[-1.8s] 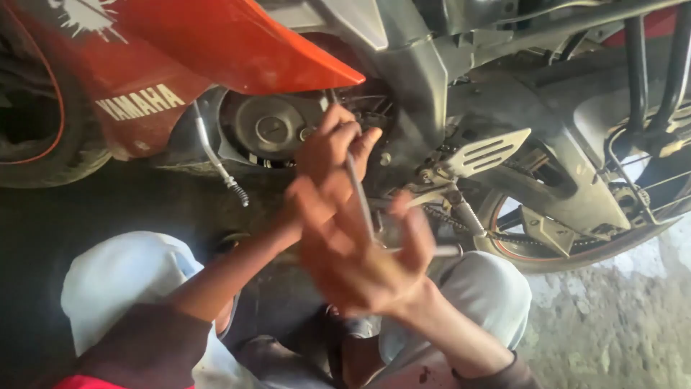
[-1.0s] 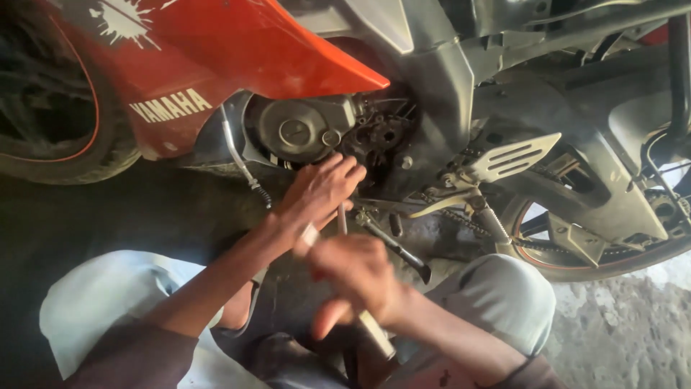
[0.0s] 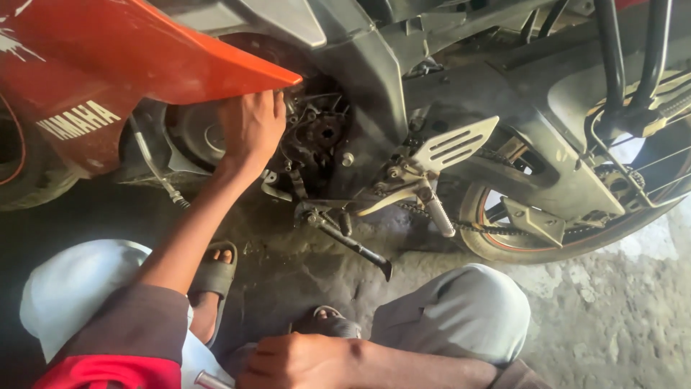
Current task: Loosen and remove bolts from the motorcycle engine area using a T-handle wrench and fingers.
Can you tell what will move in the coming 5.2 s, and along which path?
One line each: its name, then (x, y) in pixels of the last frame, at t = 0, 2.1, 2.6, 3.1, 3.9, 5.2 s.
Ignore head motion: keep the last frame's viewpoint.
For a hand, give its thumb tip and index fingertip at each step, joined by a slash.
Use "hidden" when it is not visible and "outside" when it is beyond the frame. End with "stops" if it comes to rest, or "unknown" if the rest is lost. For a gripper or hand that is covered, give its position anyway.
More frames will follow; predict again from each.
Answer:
metal T-handle wrench: (221, 383) (254, 369) (256, 370) (257, 369) (258, 368) (263, 364)
left hand: (281, 94)/(269, 80) (286, 94)/(274, 82) (277, 91)/(282, 84) (284, 87)/(276, 80) (281, 88)/(280, 79) (283, 90)/(286, 71)
right hand: outside/(269, 378) outside/(229, 365) outside/(232, 365) outside/(231, 364) (232, 387)/(234, 364) (242, 373)/(233, 354)

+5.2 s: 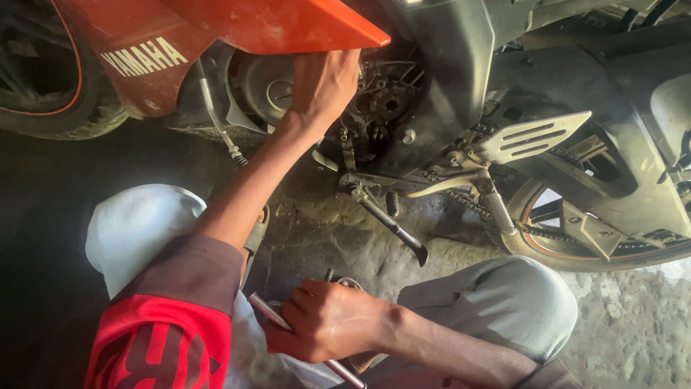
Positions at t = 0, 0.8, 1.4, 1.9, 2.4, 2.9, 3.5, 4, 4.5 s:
left hand: (351, 52)/(359, 30) (354, 47)/(344, 33) (355, 52)/(347, 37) (363, 56)/(347, 29) (351, 49)/(348, 35) (356, 40)/(349, 28) (352, 45)/(347, 32) (344, 52)/(344, 27) (355, 58)/(352, 29)
right hand: (283, 337)/(277, 318) (287, 330)/(278, 321) (283, 335)/(283, 321) (288, 332)/(289, 322) (287, 332)/(287, 319) (291, 328)/(290, 320) (291, 326)/(290, 316) stops

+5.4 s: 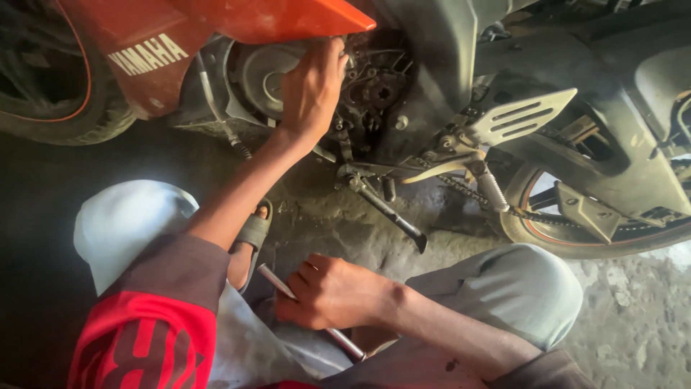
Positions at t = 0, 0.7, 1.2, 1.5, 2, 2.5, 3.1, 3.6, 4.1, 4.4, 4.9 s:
metal T-handle wrench: (310, 308) (307, 305) (308, 305) (305, 307) (317, 293) (322, 279) (324, 238) (320, 227) (313, 221) (310, 216) (309, 213)
long steel bolt: hidden (335, 61) (332, 61) (332, 89) (293, 74) (310, 117) (307, 163) (314, 144) (304, 139) (303, 135) (303, 130)
left hand: (343, 60)/(334, 50) (339, 66)/(336, 50) (312, 63)/(320, 66) (287, 106)/(298, 104) (278, 119)/(295, 115) (292, 132)/(298, 153) (311, 170)/(317, 175) (322, 161)/(326, 165) (315, 154)/(318, 160) (314, 151)/(315, 154) (314, 143)/(317, 147)
right hand: (297, 306)/(295, 298) (283, 309)/(294, 293) (291, 308)/(298, 296) (293, 306)/(289, 294) (291, 299)/(290, 278) (298, 284)/(289, 265) (296, 331)/(264, 321) (290, 316)/(257, 317) (290, 304)/(259, 310) (286, 297)/(256, 302) (272, 338)/(239, 293)

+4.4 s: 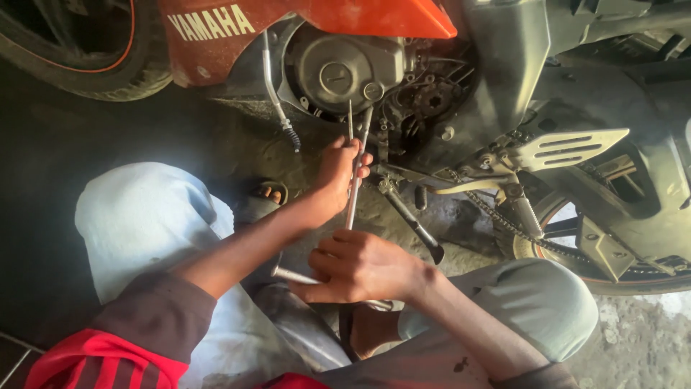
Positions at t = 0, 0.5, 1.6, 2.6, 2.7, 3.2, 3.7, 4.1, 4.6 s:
metal T-handle wrench: (352, 205) (352, 202) (399, 187) (381, 174) (394, 181) (374, 201) (394, 184) (382, 166) (354, 198)
long steel bolt: (351, 124) (350, 119) (359, 108) (358, 112) (365, 106) (360, 104) (370, 117) (362, 81) (351, 114)
left hand: (358, 142)/(359, 146) (358, 134)/(361, 138) (371, 126)/(370, 128) (371, 121)/(373, 126) (374, 120)/(376, 125) (370, 121)/(369, 124) (382, 124)/(388, 132) (374, 98)/(377, 100) (366, 127)/(368, 130)
right hand: (327, 282)/(299, 282) (315, 320)/(287, 270) (389, 221)/(374, 217) (381, 220)/(363, 189) (377, 197)/(372, 186) (364, 211)/(356, 206) (380, 224)/(367, 202) (333, 241)/(354, 227) (322, 282)/(313, 233)

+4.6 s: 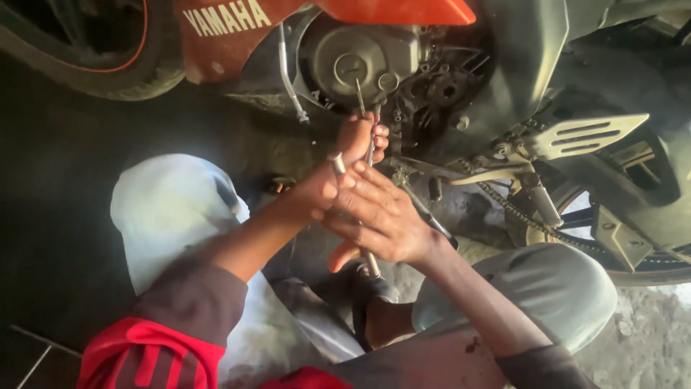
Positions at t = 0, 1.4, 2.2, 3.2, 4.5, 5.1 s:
metal T-handle wrench: (365, 184) (377, 167) (373, 170) (371, 180) (406, 169) (352, 173)
long steel bolt: (361, 100) (367, 96) (374, 92) (356, 100) (375, 88) (365, 89)
left hand: (376, 113)/(378, 116) (381, 109)/(382, 112) (383, 112)/(384, 118) (373, 111)/(376, 114) (388, 97)/(390, 100) (373, 119)/(376, 122)
right hand: (334, 265)/(326, 215) (393, 182)/(360, 209) (386, 222)/(355, 225) (358, 242)/(321, 201) (407, 198)/(392, 173) (301, 275)/(304, 228)

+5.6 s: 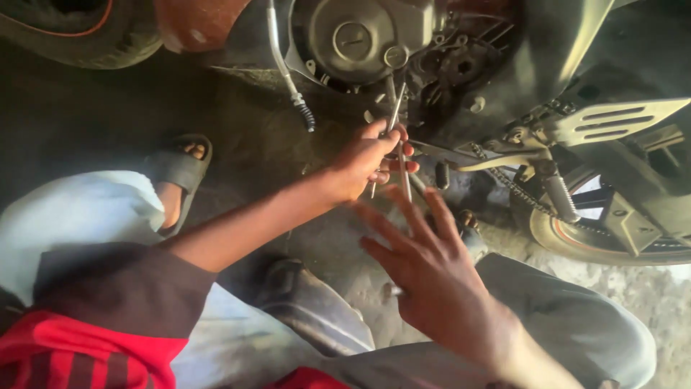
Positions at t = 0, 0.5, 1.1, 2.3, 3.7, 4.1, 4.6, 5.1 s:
metal T-handle wrench: (405, 182) (395, 170) (430, 163) (386, 193) (419, 187) (393, 179) (408, 187) (390, 171)
long steel bolt: (396, 108) (381, 82) (412, 74) (388, 81) (383, 89) (371, 70) (372, 94) hidden
left hand: (395, 130)/(402, 134) (394, 115)/(398, 110) (410, 114)/(414, 110) (393, 114)/(399, 113) (400, 108)/(402, 104) (399, 101)/(395, 94) (396, 102)/(399, 102) (387, 102)/(389, 104)
right hand: (407, 276)/(370, 233) (355, 293)/(354, 266) (389, 199)/(398, 191) (348, 269)/(315, 265) (375, 228)/(390, 220) (366, 316)/(364, 241) (355, 248)/(359, 224) (407, 269)/(376, 209)

